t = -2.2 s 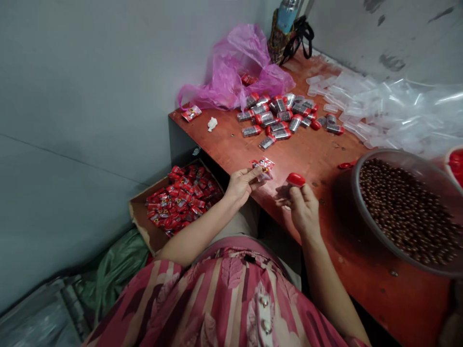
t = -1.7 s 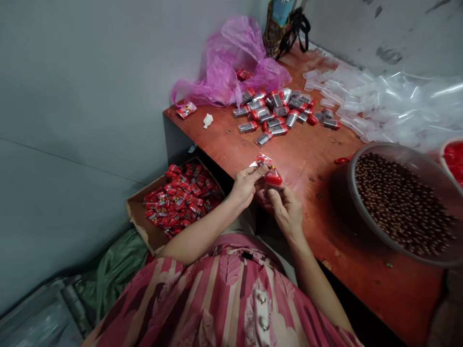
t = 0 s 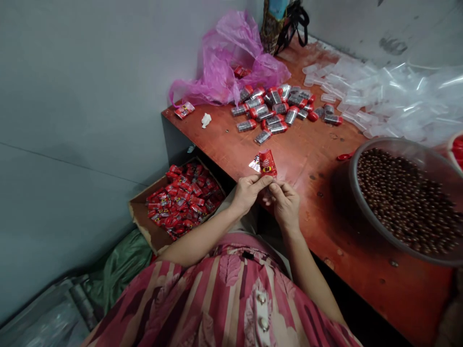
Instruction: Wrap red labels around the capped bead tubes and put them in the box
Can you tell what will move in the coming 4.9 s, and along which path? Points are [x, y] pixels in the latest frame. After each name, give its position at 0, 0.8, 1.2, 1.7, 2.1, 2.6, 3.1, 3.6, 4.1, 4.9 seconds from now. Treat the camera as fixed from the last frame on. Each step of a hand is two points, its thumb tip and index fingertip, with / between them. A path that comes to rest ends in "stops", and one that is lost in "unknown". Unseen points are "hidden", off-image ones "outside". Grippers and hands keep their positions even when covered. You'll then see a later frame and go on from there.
red-capped bead tube: [269, 183] [270, 185] [267, 186] [275, 183] [278, 178] [277, 192] [276, 186] [276, 182] [305, 172] [306, 159]
red printed label sleeve: [268, 165] [268, 167] [267, 162] [265, 153] [273, 161] [273, 161] [273, 161] [273, 161] [274, 162] [281, 165]
left hand: [271, 178]/[270, 188] [268, 176]/[263, 166] [261, 157]/[258, 161] [257, 145]/[255, 141] [280, 181]/[282, 169] [276, 195]/[281, 190] [278, 189]/[280, 182] [278, 184]/[280, 178] [279, 170]/[276, 158] [284, 174]/[284, 169]
right hand: [273, 185]/[268, 185] [275, 184]/[270, 185] [271, 185]/[268, 187] [278, 184]/[275, 183] [286, 181]/[278, 175] [279, 186]/[275, 181] [277, 176]/[271, 176] [286, 176]/[275, 173] [296, 179]/[298, 176] [288, 162]/[297, 164]

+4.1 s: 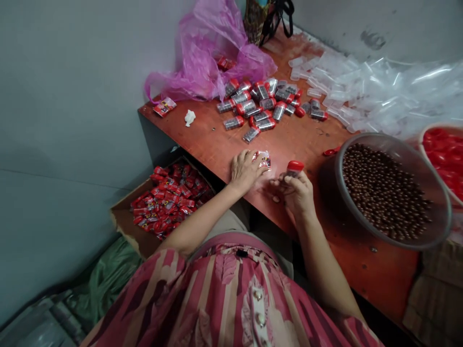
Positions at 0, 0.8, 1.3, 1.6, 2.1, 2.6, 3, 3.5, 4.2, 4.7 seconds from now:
red-capped bead tube: [294, 172] [295, 158] [278, 174] [285, 172] [281, 175] [282, 183] [278, 181] [269, 184] [271, 177] [279, 186]
red printed label sleeve: [263, 161] [270, 165] [261, 182] [262, 172] [257, 174] [258, 173] [273, 190] [271, 188] [271, 187] [251, 168]
left hand: [268, 169]/[265, 157] [274, 174]/[273, 169] [263, 190]/[256, 192] [261, 181]/[263, 180] [256, 173]/[251, 179] [256, 174]/[255, 179] [276, 196]/[278, 194] [264, 190]/[271, 191] [268, 187]/[268, 191] [253, 165]/[249, 173]
right hand: [285, 179]/[287, 175] [277, 162]/[286, 163] [268, 185]/[274, 177] [269, 176]/[277, 175] [278, 175]/[276, 176] [290, 170]/[279, 179] [282, 176]/[273, 171] [273, 176]/[269, 176] [278, 177]/[268, 171] [280, 188]/[280, 180]

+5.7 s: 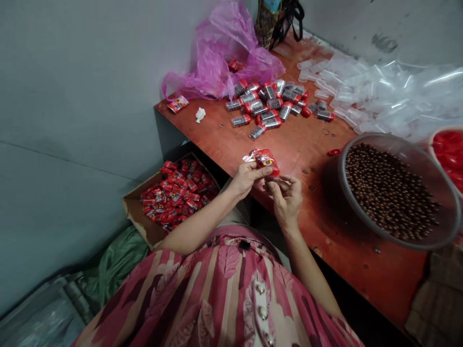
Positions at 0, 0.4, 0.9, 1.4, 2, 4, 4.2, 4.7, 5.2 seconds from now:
red-capped bead tube: [272, 180] [273, 180] [269, 178] [268, 176] [207, 163] hidden hidden hidden hidden
red printed label sleeve: [266, 163] [267, 163] [264, 162] [265, 161] [204, 161] hidden hidden hidden hidden
red-capped bead tube: [258, 131] [258, 131] [258, 131] [258, 131] [258, 131] [251, 132] [252, 140] [256, 160] [254, 165]
red printed label sleeve: [254, 157] [254, 157] [254, 157] [254, 157] [254, 157] [225, 153] [236, 148] [252, 165] [251, 165]
left hand: [273, 169]/[272, 168] [274, 172]/[274, 169] [274, 174]/[273, 173] [272, 170]/[271, 173] [209, 170]/[224, 166] [226, 147]/[227, 153] [239, 153]/[240, 151] [252, 171]/[257, 169] [252, 174]/[257, 171]
right hand: [271, 184]/[281, 178] [275, 184]/[285, 180] [270, 186]/[279, 182] [273, 185]/[278, 180] [264, 176]/[270, 173] [250, 134]/[255, 133] [249, 144]/[253, 141] [253, 158]/[254, 150] [256, 159]/[253, 161]

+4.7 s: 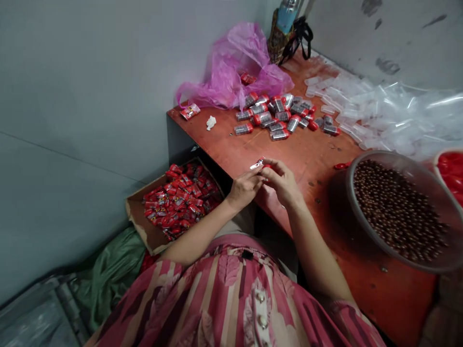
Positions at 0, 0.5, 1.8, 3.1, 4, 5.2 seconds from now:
red-capped bead tube: [267, 171] [264, 175] [280, 189] [284, 188] [267, 182] hidden
red printed label sleeve: [262, 174] [261, 175] [265, 164] [284, 169] [263, 172] hidden
left hand: [261, 180]/[266, 179] [261, 184]/[267, 181] [268, 163]/[265, 168] [286, 182]/[284, 183] [271, 185]/[270, 187] [263, 168]/[266, 166]
right hand: [265, 169]/[265, 160] [266, 170]/[263, 171] [277, 198]/[276, 194] [282, 192]/[279, 189] [271, 190]/[274, 188] [276, 175]/[276, 177]

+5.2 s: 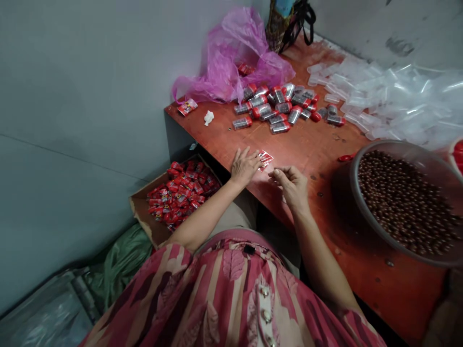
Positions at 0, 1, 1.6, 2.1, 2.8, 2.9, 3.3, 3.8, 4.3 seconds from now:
red-capped bead tube: [280, 126] hidden [261, 170] [270, 173] [271, 172] [272, 172] [270, 165] [229, 164] hidden
red printed label sleeve: [263, 159] [251, 161] [241, 152] [259, 155] [266, 153] [268, 153] [268, 153] [225, 162] hidden
left hand: [263, 163]/[265, 160] [254, 163]/[251, 170] [241, 149]/[242, 153] [256, 153]/[256, 158] [274, 162]/[272, 165] [275, 163]/[274, 167] [275, 163]/[275, 166] [238, 175]/[244, 175] [264, 165]/[267, 159]

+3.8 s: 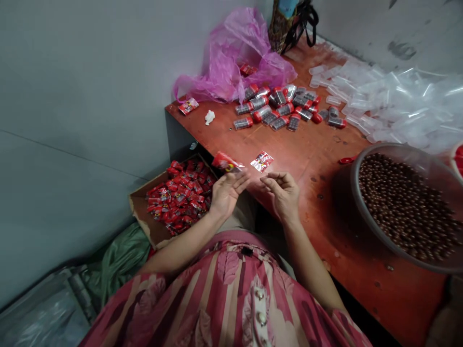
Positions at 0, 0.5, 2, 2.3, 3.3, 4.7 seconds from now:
red-capped bead tube: [294, 122] [294, 122] hidden [262, 169] [271, 176] [267, 174]
red printed label sleeve: [262, 161] [263, 159] [239, 153] [245, 156] [268, 157] [263, 157]
left hand: [238, 175]/[244, 176] [264, 166]/[268, 160] [238, 147]/[239, 153] [246, 149]/[246, 154] [274, 167]/[275, 171] [266, 162]/[267, 169]
right hand: [268, 178]/[271, 176] [279, 173]/[279, 175] unknown

